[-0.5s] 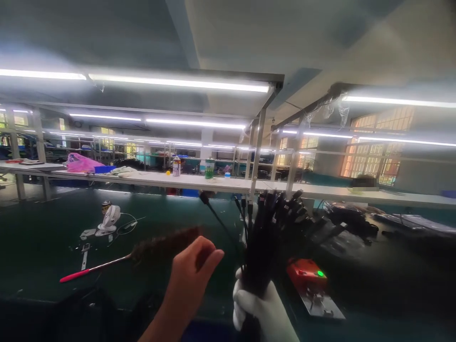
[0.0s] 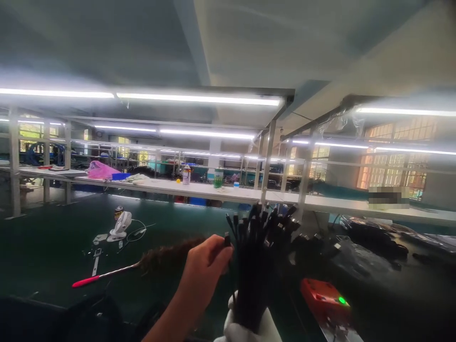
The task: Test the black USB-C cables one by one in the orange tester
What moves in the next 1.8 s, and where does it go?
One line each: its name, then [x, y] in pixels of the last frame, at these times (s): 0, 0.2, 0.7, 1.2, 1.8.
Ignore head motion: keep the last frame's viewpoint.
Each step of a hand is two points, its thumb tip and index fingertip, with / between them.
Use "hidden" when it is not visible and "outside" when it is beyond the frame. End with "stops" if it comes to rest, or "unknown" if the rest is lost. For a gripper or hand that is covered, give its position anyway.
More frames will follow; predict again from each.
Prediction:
bundle of black USB-C cables: [254, 261] [252, 263] [268, 259] [257, 263] [256, 268]
left hand: [233, 248]/[233, 260] [231, 234]/[231, 243] [247, 273]/[253, 276] [259, 281]/[258, 273] [238, 234]/[239, 237]

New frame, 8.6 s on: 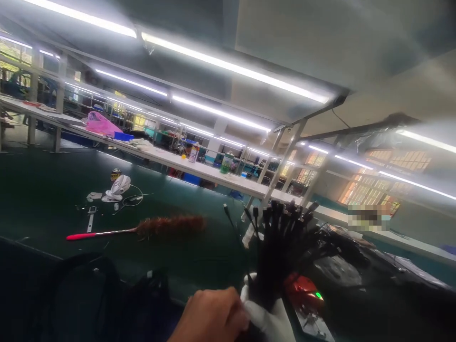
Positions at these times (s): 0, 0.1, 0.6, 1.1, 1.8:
bundle of black USB-C cables: [276, 255] [272, 255] [248, 253] [246, 247] [280, 263]
left hand: [239, 312]/[241, 327] [238, 282]/[238, 293] [232, 259]/[230, 268] [225, 266]/[222, 271] [270, 258]/[268, 266]

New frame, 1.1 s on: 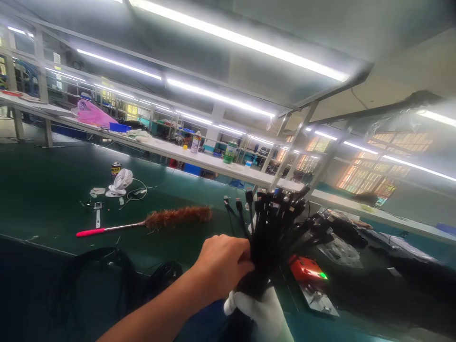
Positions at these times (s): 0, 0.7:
bundle of black USB-C cables: [269, 242] [305, 257]
left hand: [250, 263]/[248, 269] [296, 253]/[293, 260]
right hand: [233, 296]/[238, 287] [279, 305]/[276, 290]

